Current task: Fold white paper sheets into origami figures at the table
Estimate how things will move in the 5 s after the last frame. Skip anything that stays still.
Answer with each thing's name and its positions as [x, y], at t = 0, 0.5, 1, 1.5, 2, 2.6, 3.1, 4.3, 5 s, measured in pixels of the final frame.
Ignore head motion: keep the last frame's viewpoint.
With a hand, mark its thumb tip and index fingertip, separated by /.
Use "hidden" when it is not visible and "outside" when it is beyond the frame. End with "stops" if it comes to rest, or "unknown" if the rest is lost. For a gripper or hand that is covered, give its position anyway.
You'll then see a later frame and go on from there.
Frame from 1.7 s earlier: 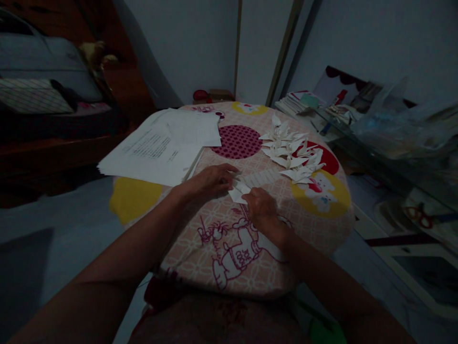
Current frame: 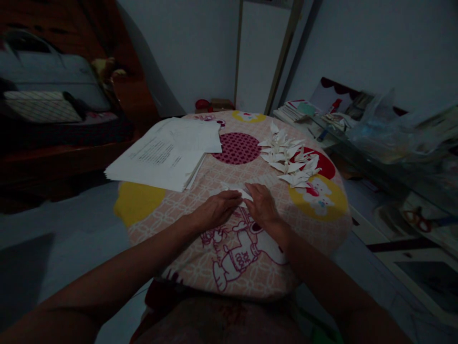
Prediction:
left hand: [237, 207]/[244, 204] [220, 199]/[228, 198] [232, 182]/[224, 190] [234, 192]/[228, 194] [236, 190]/[230, 193] [232, 184]/[222, 187] [223, 184]/[225, 186] [226, 200]/[232, 199] [219, 190]/[219, 191]
right hand: [246, 198]/[242, 186] [246, 200]/[242, 186] [246, 199]/[237, 183] [240, 198]/[233, 187] [239, 199]/[231, 184] [241, 201]/[231, 200] [240, 202]/[233, 202] [242, 207]/[236, 204] [240, 207]/[232, 202]

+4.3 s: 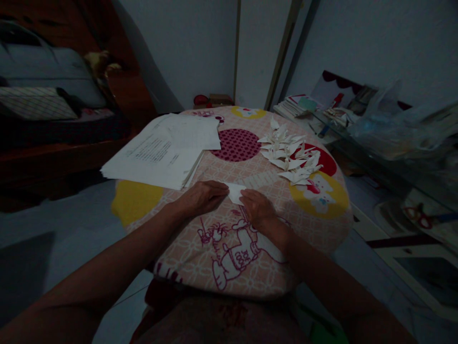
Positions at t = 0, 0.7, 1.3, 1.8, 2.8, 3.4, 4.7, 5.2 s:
small folded white paper: [235, 193] [233, 192] [233, 191] [232, 190] [232, 190] [241, 196] [245, 191] [241, 194]
left hand: [226, 198]/[231, 197] [218, 187]/[218, 189] [227, 180]/[221, 183] [222, 172]/[219, 177] [223, 192]/[224, 177] [236, 209]/[243, 189] [234, 188]/[232, 193] [227, 184]/[228, 181]
right hand: [242, 204]/[235, 202] [240, 205]/[231, 200] [240, 205]/[233, 200] [239, 206]/[231, 200] [239, 206]/[233, 201] [250, 221]/[242, 208] [256, 193]/[251, 192] [254, 200]/[250, 194]

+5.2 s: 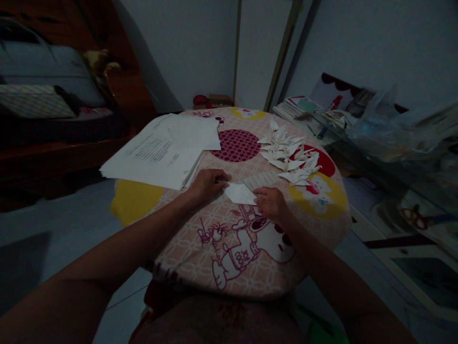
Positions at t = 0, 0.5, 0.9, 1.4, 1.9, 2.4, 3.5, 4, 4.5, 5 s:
small folded white paper: [241, 194] [244, 195] [243, 195] [245, 197] [246, 199] [249, 198] stops
left hand: [227, 184]/[227, 181] [234, 199]/[241, 197] [238, 199]/[241, 193] [235, 195]/[239, 198] [239, 204]/[245, 196] [241, 204]/[251, 192] [243, 204]/[252, 192] [243, 200]/[246, 192] [257, 208]/[254, 201] [258, 204]/[255, 199]

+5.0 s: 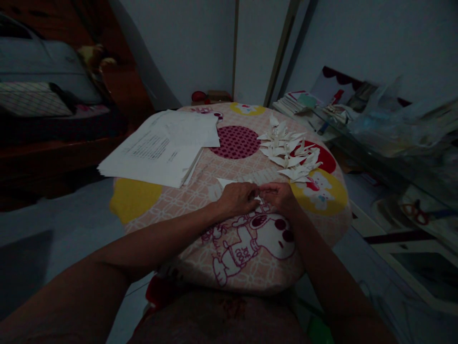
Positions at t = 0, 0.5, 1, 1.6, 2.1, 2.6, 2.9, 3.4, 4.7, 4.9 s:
small folded white paper: [252, 194] [253, 195] [253, 195] [236, 185] [236, 184] [250, 196] [243, 193] [239, 187] [244, 183] [244, 183]
left hand: [258, 201]/[255, 197] [258, 201]/[254, 198] [257, 201]/[254, 197] [260, 202]/[256, 200] [259, 200]/[257, 200] [249, 190]/[249, 193] [240, 185]/[238, 186] [233, 178]/[230, 179] [241, 194]/[240, 192] [239, 194]/[239, 192]
right hand: [261, 195]/[257, 192] [261, 195]/[258, 192] [264, 204]/[264, 203] [260, 200]/[264, 202] [263, 202]/[263, 202] [259, 199]/[254, 200] [250, 203]/[243, 204] [251, 203]/[238, 197] [245, 199]/[242, 204] [244, 198]/[240, 201]

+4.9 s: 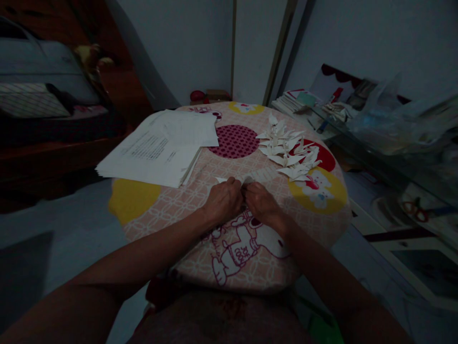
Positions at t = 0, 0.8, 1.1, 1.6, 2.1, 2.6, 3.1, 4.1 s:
left hand: [239, 193]/[238, 192] [240, 182]/[231, 188] [239, 181]/[233, 186] [238, 187]/[230, 188] [234, 184]/[228, 189] [232, 181]/[230, 183] [231, 174]/[229, 176] [239, 172]/[240, 174]
right hand: [244, 198]/[239, 201] [245, 199]/[234, 203] [245, 200]/[234, 203] [243, 200]/[237, 204] [242, 194]/[236, 200] [239, 200]/[237, 205] [240, 204]/[236, 205] [232, 193]/[233, 200]

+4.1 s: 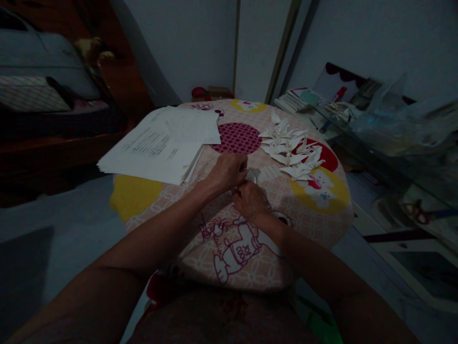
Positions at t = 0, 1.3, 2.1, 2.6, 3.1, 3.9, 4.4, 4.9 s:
small folded white paper: [249, 178] [233, 183] [235, 182] [237, 183] stops
left hand: [242, 171]/[242, 173] [235, 166]/[233, 168] [234, 172]/[230, 176] [237, 167]/[230, 172] [228, 175]/[231, 175] [242, 171]/[238, 174] [236, 178]/[242, 177] [234, 178]/[243, 175]
right hand: [233, 192]/[235, 199] [238, 191]/[240, 197] [239, 195]/[240, 199] [244, 192]/[244, 199] [246, 191]/[242, 193] [243, 197]/[238, 200] [240, 198]/[243, 204] [240, 199]/[248, 203]

